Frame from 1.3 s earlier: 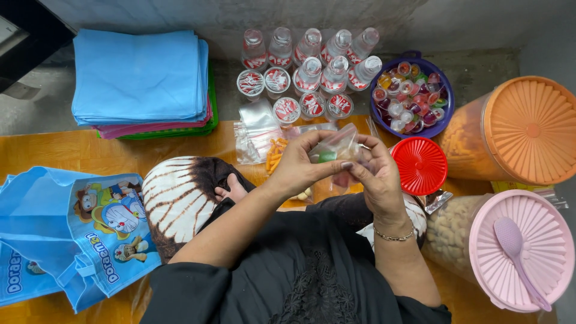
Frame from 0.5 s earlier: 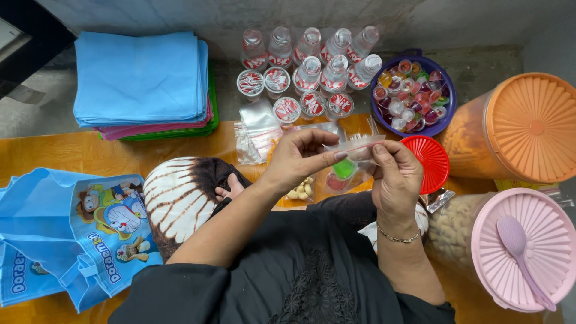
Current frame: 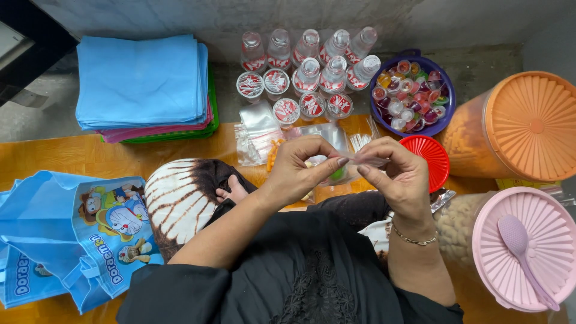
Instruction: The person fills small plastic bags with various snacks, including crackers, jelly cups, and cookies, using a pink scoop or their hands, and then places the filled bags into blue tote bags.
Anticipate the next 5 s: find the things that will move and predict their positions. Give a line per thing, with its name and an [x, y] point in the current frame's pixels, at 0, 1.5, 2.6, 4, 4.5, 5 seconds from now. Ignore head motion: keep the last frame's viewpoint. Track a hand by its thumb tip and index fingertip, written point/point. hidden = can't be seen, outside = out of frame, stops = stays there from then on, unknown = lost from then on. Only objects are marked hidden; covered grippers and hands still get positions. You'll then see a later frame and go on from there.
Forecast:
small plastic bag of jelly cups: [340, 171] [325, 182] [300, 164] [274, 176] stops
clear zip bag for cookies: hidden hidden hidden [261, 130] [261, 130] [296, 120]
left hand: [344, 161]/[340, 161] [313, 176]/[303, 178] [297, 154]/[295, 158] [257, 139]/[238, 134] [243, 135]/[244, 139] [304, 145]/[302, 149]
right hand: [358, 166]/[362, 156] [352, 180]/[358, 186] [324, 166]/[330, 175] [286, 144]/[286, 140] [282, 143]/[282, 141] [306, 135]/[305, 138]

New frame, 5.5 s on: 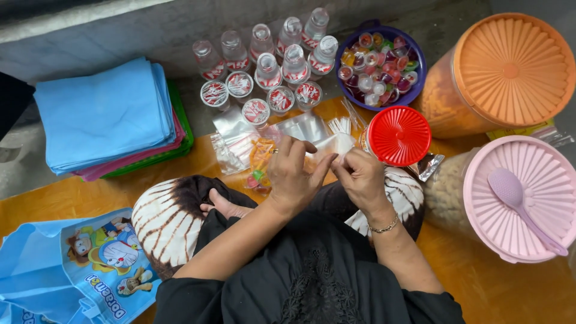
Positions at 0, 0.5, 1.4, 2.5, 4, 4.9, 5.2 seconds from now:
clear zip bag for cookies: [331, 151] [333, 161] [331, 168] [342, 164] [346, 166] [380, 152] [385, 156]
left hand: [331, 155]/[311, 153] [332, 151]/[334, 153] [329, 160]/[319, 166] [339, 172]/[327, 174] [340, 168]/[348, 147] [379, 161]/[380, 152] [388, 166]/[393, 154]
right hand: [331, 159]/[344, 175] [335, 155]/[334, 153] [326, 164]/[328, 165] [340, 169]/[343, 164] [349, 164]/[348, 154] [427, 133]/[429, 130] [384, 123]/[425, 116]

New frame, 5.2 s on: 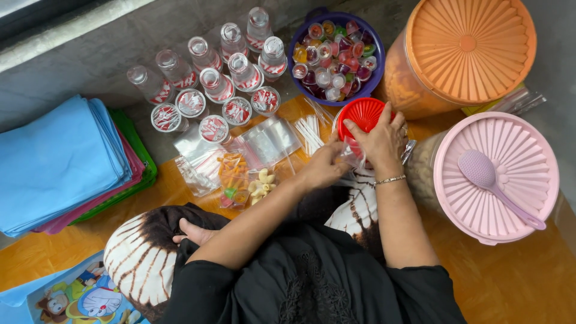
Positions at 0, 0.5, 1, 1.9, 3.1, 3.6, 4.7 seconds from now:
clear zip bag for cookies: [351, 156] [343, 171] [342, 176] [298, 149] [298, 162] [297, 164] [304, 166]
round red lid: [364, 124] [364, 128] [364, 128] [458, 80] stops
pink plastic scoop: [491, 183] [491, 183] [491, 183] [489, 176] [402, 137] [376, 115] [379, 125]
left hand: [354, 167]/[359, 152] [342, 179]/[350, 168] [331, 183]/[335, 174] [309, 152]/[309, 146] [306, 166]/[304, 159] [303, 171]/[304, 163] [303, 172]/[307, 166]
right hand: [346, 120]/[389, 104] [333, 137]/[377, 96] [342, 159]/[368, 85] [483, 198]/[505, 176] [365, 132]/[389, 119] [381, 121]/[386, 121] [376, 132]/[387, 128]

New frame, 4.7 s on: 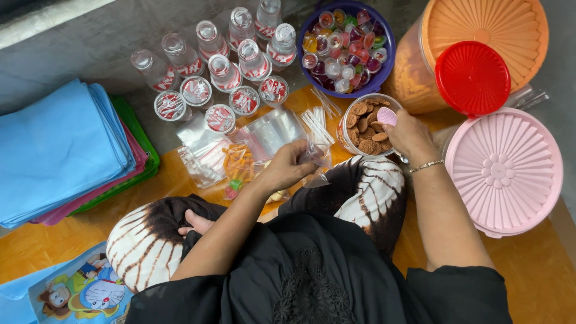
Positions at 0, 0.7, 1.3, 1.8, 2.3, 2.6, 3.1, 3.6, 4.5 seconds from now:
clear zip bag for cookies: [315, 160] [306, 159] [310, 161] [309, 161] [325, 151] [323, 151] [322, 178] [318, 190] [320, 145]
pink plastic scoop: [390, 120] [431, 101] [418, 115] [422, 117] [384, 135] [378, 141] [358, 141] [356, 143] [364, 126]
round brown cookie: hidden hidden hidden hidden [341, 138] [335, 145] hidden hidden [313, 169]
left hand: [314, 166]/[317, 160] [308, 164]/[313, 155] [312, 167]/[318, 157] [311, 165]/[314, 157] [322, 163]/[311, 154] [325, 165]/[316, 146] [336, 180]/[339, 159] [334, 160]/[336, 150] [336, 157]/[332, 121]
right hand: [385, 127]/[396, 123] [407, 97]/[405, 104] [403, 115]/[398, 118] [391, 119]/[408, 118] [350, 134]/[382, 130] [340, 145]/[372, 135] [333, 156]/[362, 128] [336, 182]/[342, 139] [335, 154]/[339, 121]

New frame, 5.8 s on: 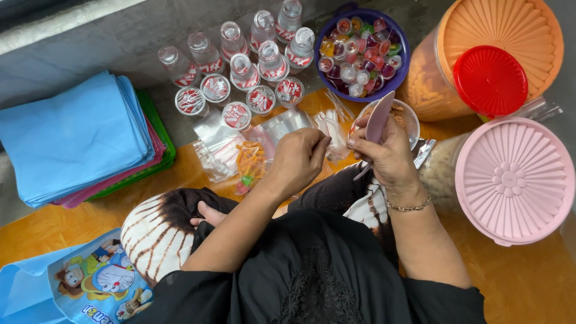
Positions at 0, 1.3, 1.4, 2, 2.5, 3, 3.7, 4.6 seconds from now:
clear zip bag for cookies: [336, 144] [331, 152] [337, 147] [321, 141] [324, 145] [326, 147] [329, 149] [331, 150]
pink plastic scoop: [377, 124] [353, 129] [377, 119] [404, 130] [394, 137] [394, 136] [401, 129] [410, 112]
left hand: [324, 140]/[325, 148] [345, 154]/[342, 141] [340, 156]/[331, 143] [335, 150]/[320, 133] [338, 158]/[326, 140] [338, 163]/[327, 143] [339, 163]/[328, 145] [343, 163]/[331, 148]
right hand: [345, 141]/[358, 122] [335, 150]/[351, 122] [355, 142]/[383, 108] [403, 132]/[405, 125] [374, 139]/[392, 134] [366, 138]/[393, 136] [378, 133]/[394, 132] [383, 115]/[403, 114]

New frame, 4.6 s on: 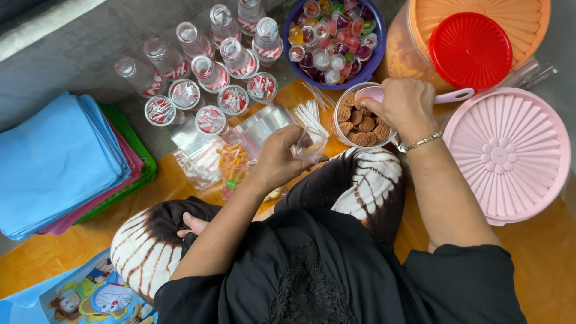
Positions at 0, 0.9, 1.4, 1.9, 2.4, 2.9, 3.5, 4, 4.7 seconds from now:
clear zip bag for cookies: [310, 147] [337, 137] [323, 125] [334, 133] [344, 138] [340, 129] [319, 126] [317, 126] [321, 133]
pink plastic scoop: [392, 95] [376, 122] [359, 116] [355, 119] [378, 101] [405, 95] [392, 114] [399, 111] [400, 110]
round brown cookie: hidden hidden hidden hidden hidden [331, 164] [316, 159] [313, 159] [314, 165]
round brown cookie: hidden [343, 127] [324, 123] hidden hidden hidden hidden hidden hidden
left hand: [324, 159]/[309, 145] [352, 143]/[329, 132] [352, 136]/[325, 120] [351, 146]/[335, 111] [343, 170]/[353, 144] [339, 161]/[342, 138] [324, 157]/[326, 135] [320, 153]/[320, 133] [319, 142]/[324, 140]
right hand: [363, 102]/[385, 98] [346, 131]/[381, 124] [333, 143]/[349, 105] [350, 136]/[344, 105] [368, 115]/[370, 92] [380, 119]/[401, 85] [368, 118]/[392, 111] [378, 118]/[396, 110] [367, 117]/[397, 113]

